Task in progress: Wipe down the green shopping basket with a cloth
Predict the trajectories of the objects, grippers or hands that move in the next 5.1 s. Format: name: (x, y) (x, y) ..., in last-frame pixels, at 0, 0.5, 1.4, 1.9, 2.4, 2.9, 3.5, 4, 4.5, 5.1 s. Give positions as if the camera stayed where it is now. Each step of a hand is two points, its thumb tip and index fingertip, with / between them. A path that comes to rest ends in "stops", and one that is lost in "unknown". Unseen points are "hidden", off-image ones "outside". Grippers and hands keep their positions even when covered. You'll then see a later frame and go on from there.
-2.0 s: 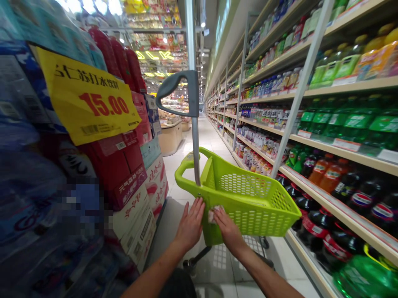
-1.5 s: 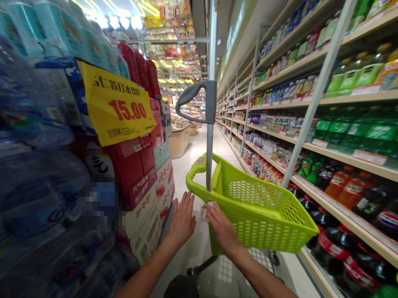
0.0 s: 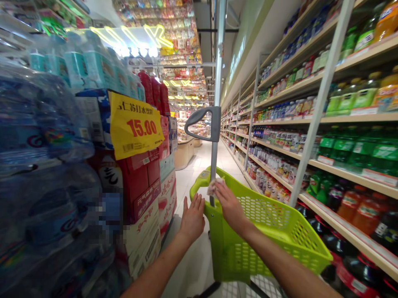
green shopping basket cart: (255, 228) (255, 228) (255, 228) (259, 227) (255, 221) (250, 207) (239, 209) (238, 209) (228, 211) (229, 215)
small white cloth: (215, 186) (236, 214) (275, 228) (252, 222) (255, 215) (250, 211) (249, 215) (250, 213) (242, 206) (209, 195)
left hand: (202, 216)/(205, 199) (223, 230)/(225, 212) (240, 238)/(242, 221) (203, 211)/(206, 199) (216, 211)/(216, 204) (243, 225)/(235, 213) (244, 229)/(244, 208) (241, 220)/(250, 209) (236, 212)/(241, 203) (213, 202)/(218, 194)
right hand: (221, 196)/(211, 186) (240, 230)/(230, 216) (287, 247)/(271, 229) (260, 243)/(249, 223) (253, 229)/(244, 218) (251, 225)/(244, 211) (262, 226)/(251, 208) (268, 211)/(268, 198) (259, 215)/(257, 201) (262, 223)/(258, 208)

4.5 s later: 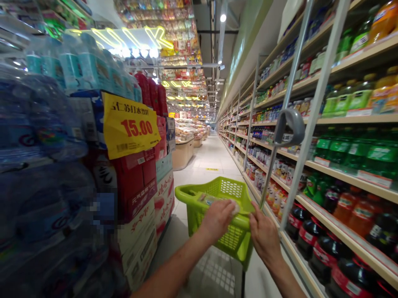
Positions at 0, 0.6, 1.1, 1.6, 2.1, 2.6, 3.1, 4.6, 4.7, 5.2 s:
green shopping basket cart: (219, 211) (220, 215) (223, 216) (229, 212) (232, 210) stops
small white cloth: (233, 207) (201, 195) (215, 198) (229, 205) (255, 212) (232, 203) (214, 196) (247, 205) (250, 206) (239, 206)
left hand: (227, 213)/(233, 204) (205, 203)/(211, 195) (217, 206)/(222, 197) (225, 209)/(232, 202) (245, 217)/(251, 208) (230, 209)/(235, 200) (215, 203)/(220, 195) (242, 212)/(250, 205) (241, 212)/(249, 204) (235, 211)/(241, 202)
right hand: (250, 216)/(249, 202) (252, 224)/(249, 209) (253, 222)/(251, 208) (258, 221)/(256, 207) (260, 223)/(258, 208) (260, 225)/(259, 209) (261, 226)/(259, 209) (269, 227)/(267, 210) stops

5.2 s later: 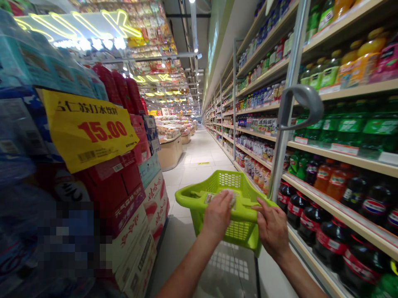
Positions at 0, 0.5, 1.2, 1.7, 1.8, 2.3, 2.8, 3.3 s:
green shopping basket cart: (226, 204) (226, 206) (241, 203) (229, 210) (231, 213) (230, 210) (235, 218) (235, 220)
small white cloth: (231, 198) (207, 192) (238, 216) (246, 227) (256, 232) (257, 221) (225, 214) (216, 212)
left hand: (227, 204)/(232, 194) (209, 199)/(214, 191) (235, 229)/(241, 216) (253, 231)/(254, 224) (256, 238)/(257, 228) (251, 228)/(255, 220) (232, 219)/(235, 212) (219, 220)/(224, 210)
right hand: (260, 214)/(256, 198) (262, 213)/(259, 198) (254, 217)/(246, 209) (258, 226)/(251, 218) (264, 230)/(256, 223) (289, 228)/(279, 221) (300, 237)/(294, 228) (267, 236)/(266, 224)

